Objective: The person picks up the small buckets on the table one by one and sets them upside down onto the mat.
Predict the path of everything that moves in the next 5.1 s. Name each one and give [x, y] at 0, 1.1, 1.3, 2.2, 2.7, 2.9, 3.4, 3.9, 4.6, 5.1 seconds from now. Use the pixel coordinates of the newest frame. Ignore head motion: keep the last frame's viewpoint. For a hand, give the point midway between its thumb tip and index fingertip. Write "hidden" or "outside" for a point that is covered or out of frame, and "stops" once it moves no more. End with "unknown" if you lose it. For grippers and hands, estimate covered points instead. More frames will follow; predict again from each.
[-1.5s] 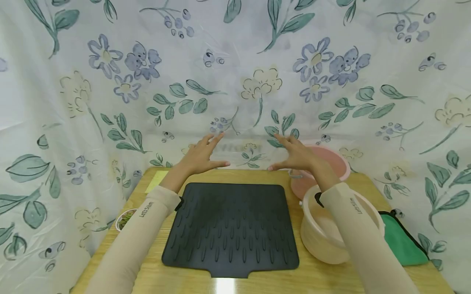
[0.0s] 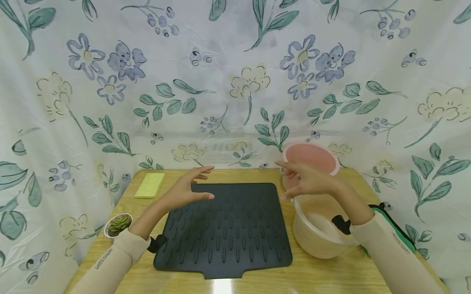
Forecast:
cream plastic bucket: [322, 224] [322, 224] [322, 224] [322, 224] [322, 224] [322, 224] [322, 224] [322, 224] [322, 224] [346, 172]
left hand: [209, 181] [213, 217] [214, 222] [214, 241] [213, 251] [212, 254] [211, 255] [212, 255] [214, 253] [217, 248]
right hand: [273, 179] [297, 202] [301, 206] [323, 207] [341, 207] [349, 208] [367, 206] [371, 211] [360, 206] [361, 199]

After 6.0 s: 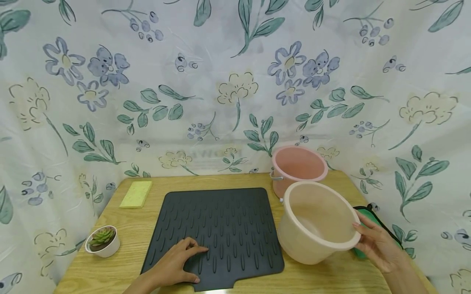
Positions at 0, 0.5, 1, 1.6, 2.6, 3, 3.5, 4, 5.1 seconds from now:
cream plastic bucket: [318, 223] [308, 220] [300, 216] [289, 215] [276, 215] [269, 216] [265, 217] [261, 218] [250, 219]
right hand: [349, 218] [340, 214] [332, 213] [322, 213] [309, 214] [304, 215] [300, 218] [296, 218] [288, 220]

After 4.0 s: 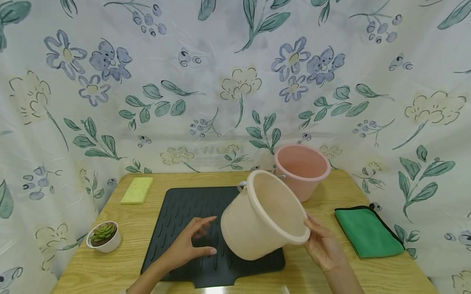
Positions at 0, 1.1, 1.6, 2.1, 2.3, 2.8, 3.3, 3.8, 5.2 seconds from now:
cream plastic bucket: [263, 216] [253, 216] [248, 216] [243, 216] [243, 215] [242, 218] [241, 219] [240, 218] [187, 199]
left hand: [211, 233] [211, 220] [209, 213] [198, 210] [196, 212] [203, 215] [205, 214] [205, 212] [169, 207]
right hand: [299, 216] [291, 218] [288, 218] [284, 218] [283, 220] [283, 220] [280, 224] [273, 228] [296, 204]

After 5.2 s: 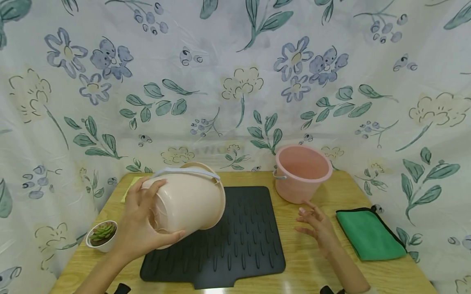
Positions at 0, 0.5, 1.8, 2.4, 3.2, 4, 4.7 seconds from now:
cream plastic bucket: [187, 200] [178, 212] [175, 222] [175, 222] [175, 222] [175, 222] [172, 217]
left hand: [170, 208] [164, 214] [179, 205] [183, 201] [187, 197] [186, 196] [217, 219]
right hand: [297, 205] [302, 202] [311, 198] [315, 194] [322, 187] [328, 178] [326, 175]

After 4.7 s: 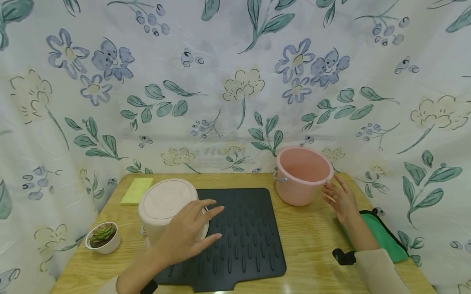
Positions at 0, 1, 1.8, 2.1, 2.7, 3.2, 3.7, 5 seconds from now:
pink plastic bucket: [303, 176] [303, 176] [303, 176] [303, 176] [304, 177] [303, 178] [305, 178] [295, 187]
left hand: [218, 221] [221, 267] stops
right hand: [327, 177] [328, 175] [331, 169] [329, 168] [329, 170] [324, 171] [325, 171] [323, 188]

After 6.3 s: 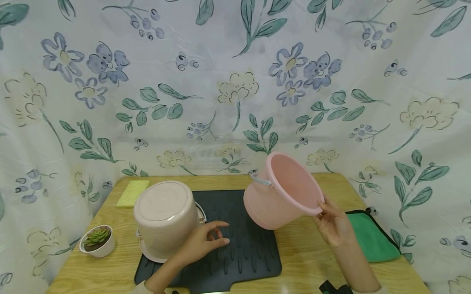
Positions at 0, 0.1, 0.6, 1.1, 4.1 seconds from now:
pink plastic bucket: [283, 192] [283, 192] [279, 193] [273, 197] [251, 206]
left hand: [225, 234] [225, 230] [226, 212] [226, 202] [217, 199]
right hand: [314, 195] [313, 195] [312, 196] [310, 200] [284, 219]

